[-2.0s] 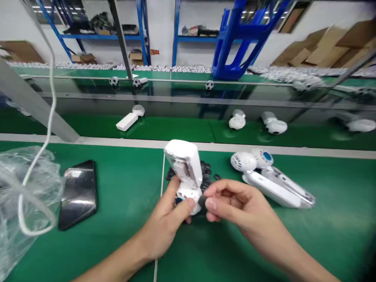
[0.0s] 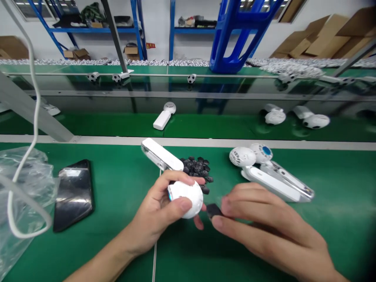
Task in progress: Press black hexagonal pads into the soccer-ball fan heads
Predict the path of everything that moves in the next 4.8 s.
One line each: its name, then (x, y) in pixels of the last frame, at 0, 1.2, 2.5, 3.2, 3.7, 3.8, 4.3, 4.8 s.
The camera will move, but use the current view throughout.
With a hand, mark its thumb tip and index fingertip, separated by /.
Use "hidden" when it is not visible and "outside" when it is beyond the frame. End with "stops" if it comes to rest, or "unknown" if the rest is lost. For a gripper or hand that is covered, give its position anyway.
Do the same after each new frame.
white soccer-ball handheld fan: (173, 176) (166, 182) (170, 180) (172, 181) (168, 185) (169, 182) (165, 191) (187, 198)
black polygonal pad: hidden hidden (185, 187) (192, 191) (193, 205) (171, 178) hidden hidden
black polygonal pad: hidden hidden (209, 211) (202, 211) (189, 204) (185, 201) (150, 172) (185, 187)
left hand: (193, 199)/(194, 186) (209, 227)/(212, 214) (190, 205)/(185, 170) (195, 209)/(192, 172) (213, 239)/(195, 186) (194, 207)/(176, 164) (175, 181)/(161, 166) (192, 211)/(191, 170)

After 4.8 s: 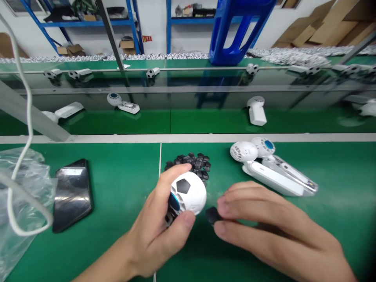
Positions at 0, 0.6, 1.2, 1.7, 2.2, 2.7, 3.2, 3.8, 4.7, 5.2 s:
white soccer-ball handheld fan: (185, 197) (193, 200) (193, 204) (195, 206) (182, 216) (180, 220) (194, 218) (201, 223) (200, 225) (174, 106)
black polygonal pad: (183, 186) (194, 192) (192, 192) (192, 194) hidden hidden hidden hidden hidden hidden
black polygonal pad: (213, 215) (204, 214) (202, 217) (185, 188) (174, 168) (177, 173) (191, 185) (200, 186) (203, 193) hidden
black polygonal pad: hidden hidden hidden hidden hidden (204, 181) (206, 211) (202, 207) hidden hidden
left hand: (191, 210)/(189, 167) (196, 219)/(198, 170) (201, 218)/(204, 180) (215, 226)/(205, 186) (186, 177)/(174, 165) (186, 184)/(175, 160) (195, 201)/(185, 165) (200, 203)/(191, 168) (215, 219)/(200, 177) (174, 181)/(181, 178)
right hand: (225, 220)/(213, 230) (208, 216)/(205, 213) (196, 224)/(190, 170) (197, 219)/(193, 175) (204, 188)/(201, 186) (214, 185)/(203, 184) (219, 216)/(209, 221) (205, 206)/(207, 189) (192, 215)/(184, 171) (181, 118)/(174, 110)

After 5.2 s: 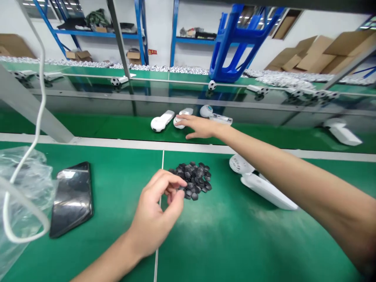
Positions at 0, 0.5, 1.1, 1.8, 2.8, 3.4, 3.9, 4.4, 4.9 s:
white soccer-ball handheld fan: (183, 118) (268, 128) stops
white soccer-ball handheld fan: (216, 116) (213, 140) (206, 200) (183, 170) (223, 191) (226, 235) (196, 178) (187, 170) (186, 182)
black polygonal pad: hidden hidden hidden hidden (203, 212) (200, 208) (197, 206) (182, 184) hidden
black polygonal pad: hidden hidden hidden hidden hidden hidden hidden (207, 190) (220, 218)
left hand: (180, 188)/(186, 186) (175, 185)/(182, 179) (210, 219)/(204, 213) (190, 183)/(190, 175) (205, 211)/(207, 186) (216, 233)/(214, 199) (212, 217)/(203, 184) (197, 193)/(171, 160) (198, 205)/(197, 188)

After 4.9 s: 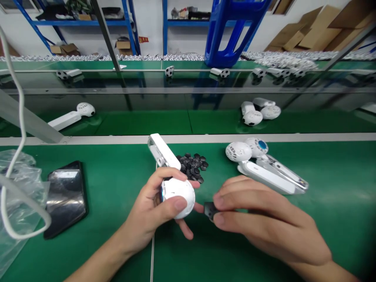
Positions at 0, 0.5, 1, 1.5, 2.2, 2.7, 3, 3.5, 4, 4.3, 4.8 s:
white soccer-ball handheld fan: (171, 175) (166, 168) (165, 178) (159, 177) (160, 175) (165, 180) (164, 182) (167, 182) (164, 188) (169, 181) (156, 185)
black polygonal pad: (210, 210) (193, 206) (196, 223) (193, 215) (168, 174) (178, 187) (181, 189) (186, 192) (186, 212) (167, 169) hidden
black polygonal pad: hidden hidden hidden hidden hidden (205, 213) (194, 208) (197, 213) (185, 195) (180, 187) (146, 180)
left hand: (187, 198)/(186, 180) (189, 210)/(200, 184) (191, 230)/(206, 201) (198, 223)/(192, 193) (178, 178)/(168, 164) (182, 204)/(178, 169) (184, 209)/(178, 170) (188, 215)/(186, 174) (213, 242)/(188, 186) (190, 201)/(170, 165) (178, 196)/(153, 163)
right hand: (220, 209)/(212, 221) (186, 214)/(198, 206) (186, 236)/(180, 177) (189, 207)/(181, 170) (214, 169)/(204, 168) (211, 217)/(197, 227) (199, 210)/(196, 204) (187, 219)/(186, 170) (184, 229)/(186, 178) (208, 160)/(203, 154) (217, 182)/(206, 183)

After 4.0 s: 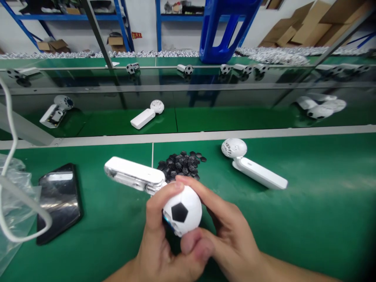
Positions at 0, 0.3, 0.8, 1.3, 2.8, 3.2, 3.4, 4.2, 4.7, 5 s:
white soccer-ball handheld fan: (157, 188) (163, 181) (150, 185) (170, 190) (182, 202) (186, 217) (186, 215) (169, 222) (173, 221) (180, 221)
black polygonal pad: (179, 212) (161, 168) hidden hidden hidden hidden hidden hidden hidden hidden
black polygonal pad: (179, 194) (174, 186) (138, 181) (169, 179) (182, 191) (185, 209) (185, 208) hidden hidden hidden
black polygonal pad: hidden hidden (203, 173) (206, 202) (193, 217) (185, 204) (182, 198) (172, 179) (172, 179) (178, 180)
black polygonal pad: hidden hidden hidden hidden hidden hidden hidden (198, 165) (201, 207) (196, 206)
left hand: (207, 240)/(181, 185) (185, 200)/(165, 164) (171, 197)/(145, 163) (177, 202)/(173, 163) (188, 219)/(189, 173) (201, 257)/(183, 185) (199, 238)/(188, 182) (178, 186)/(164, 167) (174, 189)/(172, 165) (177, 195)/(177, 166)
right hand: (179, 228)/(178, 177) (203, 158)/(198, 152) (211, 180)/(200, 181) (216, 204)/(204, 201) (184, 229)/(183, 168) (179, 241)/(179, 185) (179, 232)/(177, 176) (201, 162)/(196, 161) (216, 219)/(196, 222) (195, 208)/(185, 210)

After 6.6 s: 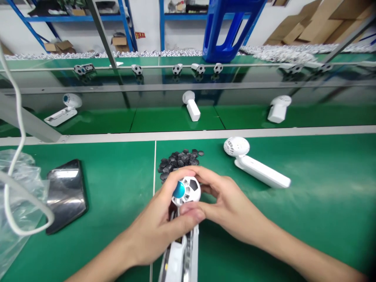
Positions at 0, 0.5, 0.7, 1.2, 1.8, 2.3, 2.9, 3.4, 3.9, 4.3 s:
white soccer-ball handheld fan: (184, 223) (166, 108) (171, 108) stops
white soccer-ball handheld fan: (191, 105) (191, 105) (191, 117) (192, 145) (168, 160) (170, 157) (198, 158) (204, 165) (197, 170) (156, 144)
black polygonal pad: hidden hidden hidden hidden hidden (197, 184) (190, 190) (180, 180) (171, 172) (164, 165)
left hand: (204, 209)/(198, 173) (173, 181)/(174, 170) (177, 187)/(184, 185) (174, 178)/(159, 147) (186, 182)/(178, 170) (179, 176)/(181, 169) (190, 192)/(190, 167) (194, 203)/(196, 182) (199, 208)/(194, 187) (180, 174)/(171, 162)
right hand: (179, 208)/(174, 178) (160, 116)/(158, 110) (179, 107)/(180, 98) (202, 123)/(191, 132) (198, 166)/(191, 166) (207, 192)/(193, 186) (189, 196)/(197, 177) (181, 202)/(175, 189) (180, 206)/(167, 179) (202, 164)/(191, 159)

